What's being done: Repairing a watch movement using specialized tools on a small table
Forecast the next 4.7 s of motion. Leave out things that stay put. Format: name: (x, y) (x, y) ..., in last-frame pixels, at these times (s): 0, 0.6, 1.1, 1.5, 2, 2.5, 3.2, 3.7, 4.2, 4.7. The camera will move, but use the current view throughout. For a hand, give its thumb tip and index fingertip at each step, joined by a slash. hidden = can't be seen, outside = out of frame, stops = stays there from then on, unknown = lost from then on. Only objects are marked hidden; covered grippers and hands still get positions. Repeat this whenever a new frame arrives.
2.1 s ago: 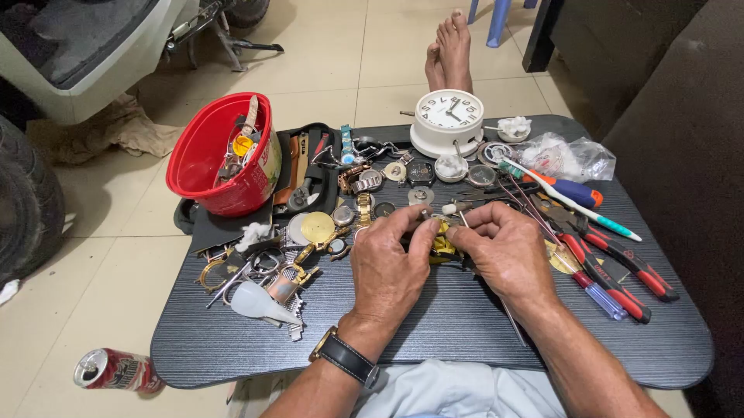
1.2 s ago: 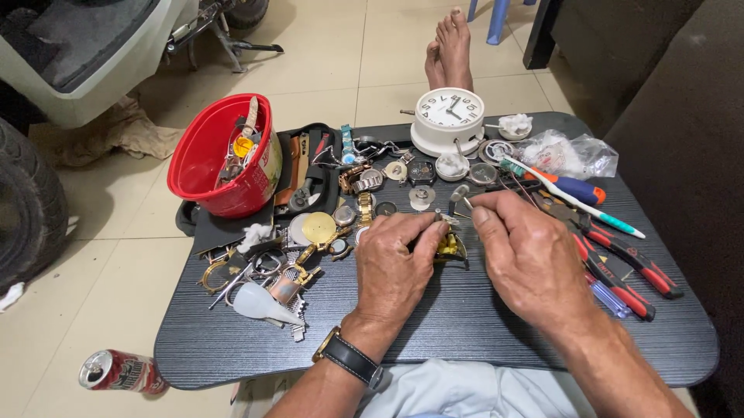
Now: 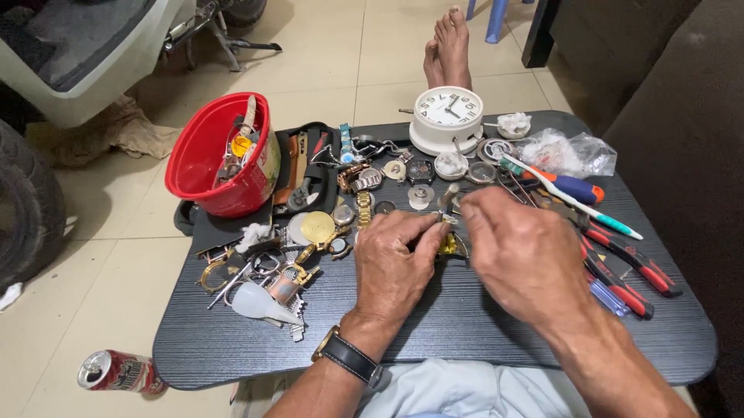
small watchmaker's hammer: (456, 203) (478, 178) (456, 208) (478, 183) (465, 197) (478, 184) (469, 228) (470, 227) (462, 207) (461, 186)
black metal-band wristwatch: (458, 254) (458, 254) (459, 256) (457, 256) (457, 259) (457, 259) (438, 268) (440, 272) (447, 268) (447, 267)
left hand: (445, 226)/(443, 221) (447, 227)/(444, 226) (443, 227)/(442, 224) (446, 228)/(441, 224) (445, 229)/(440, 223) (445, 227)/(442, 224) (432, 225)/(432, 222) (425, 225)/(423, 226) (430, 226)/(429, 222) (433, 227)/(432, 223)
right hand: (467, 210)/(466, 209) (490, 192)/(485, 192) (465, 221)/(465, 221) (487, 199)/(483, 193) (487, 213)/(475, 230) (488, 196)/(486, 198) (443, 246)/(462, 217) (441, 248)/(463, 220) (472, 219)/(459, 211) (473, 201)/(460, 194)

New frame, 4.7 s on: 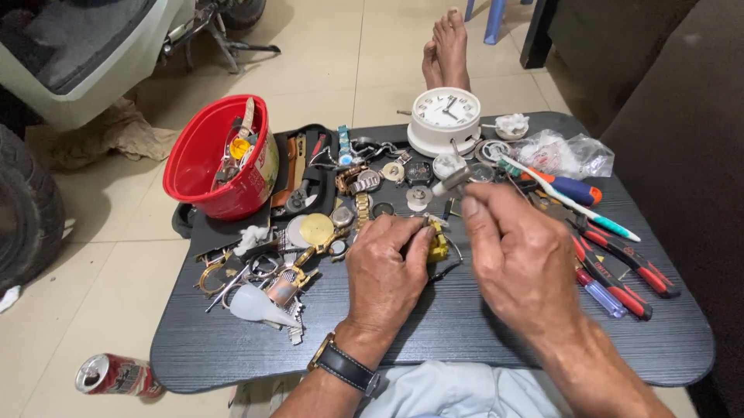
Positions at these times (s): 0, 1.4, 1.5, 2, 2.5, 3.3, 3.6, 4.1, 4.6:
small watchmaker's hammer: (459, 186) (496, 194) (474, 195) (460, 204) (458, 220) (476, 210) (466, 222) (462, 222) (468, 218)
right hand: (471, 201)/(459, 193) (499, 219)/(498, 202) (488, 223)/(485, 212) (477, 232)/(476, 218) (479, 245)/(479, 226) (498, 246)/(495, 229) (489, 246)/(485, 235) (484, 245)/(481, 248) (491, 248)/(488, 247)

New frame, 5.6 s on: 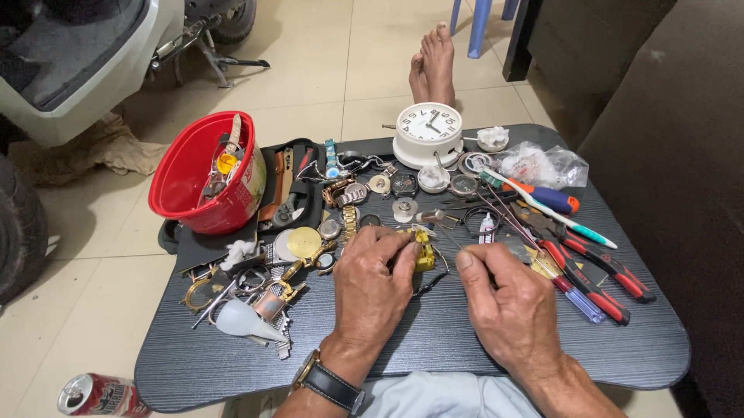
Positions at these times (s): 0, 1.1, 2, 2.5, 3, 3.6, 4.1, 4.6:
left hand: (416, 246)/(412, 239) (416, 246)/(412, 241) (398, 234)/(396, 229) (399, 234)/(402, 231) (394, 235)/(397, 233) (398, 236)/(401, 236) (398, 237)/(402, 237) (403, 240)/(402, 239)

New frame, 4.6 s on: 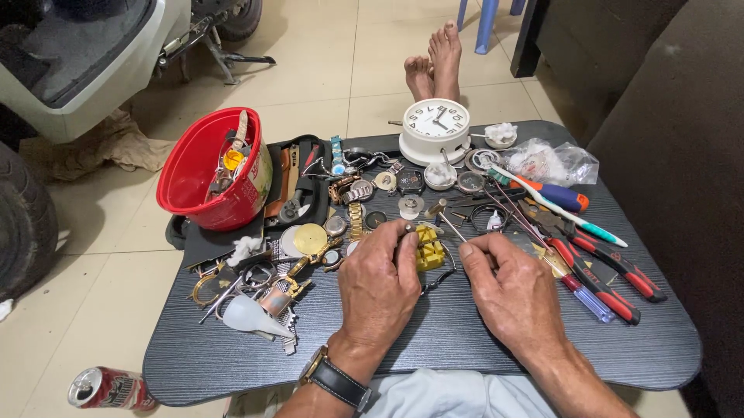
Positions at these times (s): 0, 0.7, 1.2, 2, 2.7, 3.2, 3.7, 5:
right hand: (466, 248)/(465, 254) (468, 250)/(464, 256) (476, 255)/(470, 253) (479, 251)/(474, 255) (482, 247)/(480, 249) (479, 251)/(474, 245) (463, 254)/(459, 251) (471, 252)/(467, 247)

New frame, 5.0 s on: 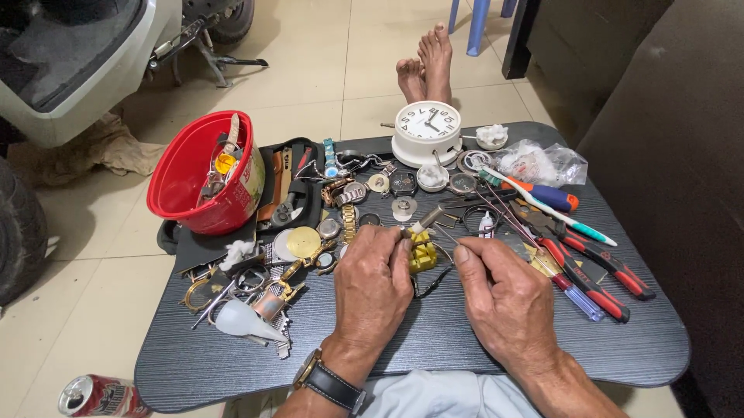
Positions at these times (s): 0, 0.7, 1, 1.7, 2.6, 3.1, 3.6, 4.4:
thin metal pin punch: (405, 232) hidden hidden (402, 231) (386, 223) (384, 223) (377, 227) (391, 239)
left hand: (403, 243)/(403, 244) (410, 246)/(409, 235) (410, 246)/(410, 237) (404, 240)/(403, 236) (391, 231)/(388, 232) (388, 235)/(385, 230) (379, 236)/(375, 221) (392, 243)/(397, 240)
right hand: (463, 253)/(458, 248) (464, 249)/(459, 239) (458, 254)/(454, 249) (460, 249)/(462, 248) (460, 249)/(458, 250) (459, 246)/(459, 245) (449, 245)/(448, 246) (451, 243)/(449, 248)

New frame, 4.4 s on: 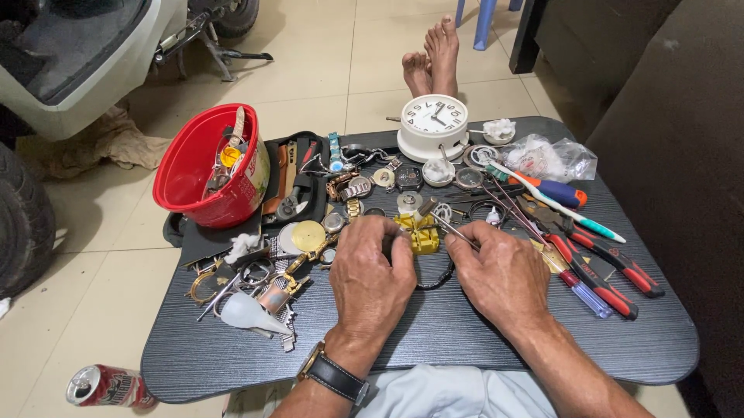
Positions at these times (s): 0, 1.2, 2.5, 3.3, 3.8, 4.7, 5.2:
small watchmaker's hammer: (449, 228) (451, 222) (450, 222) (450, 223) (455, 217) (432, 212) (438, 216)
yellow watch band holder block: (420, 236) (417, 230) (411, 233) (388, 218) (407, 227) (415, 238) (424, 239)
black metal-band wristwatch: (439, 282) (444, 276) (446, 276) (444, 279) (445, 285) (436, 299) (415, 321)
left hand: (396, 238)/(402, 235) (420, 250)/(390, 204) (404, 259)/(423, 194) (389, 237)/(371, 176) (401, 229)/(381, 191) (427, 247)/(419, 213) (408, 221)/(414, 211)
right hand: (456, 239)/(454, 243) (459, 235)/(457, 238) (458, 236)/(455, 237) (457, 235)/(455, 239) (460, 231)/(460, 235) (441, 225)/(439, 236) (443, 229)/(447, 239)

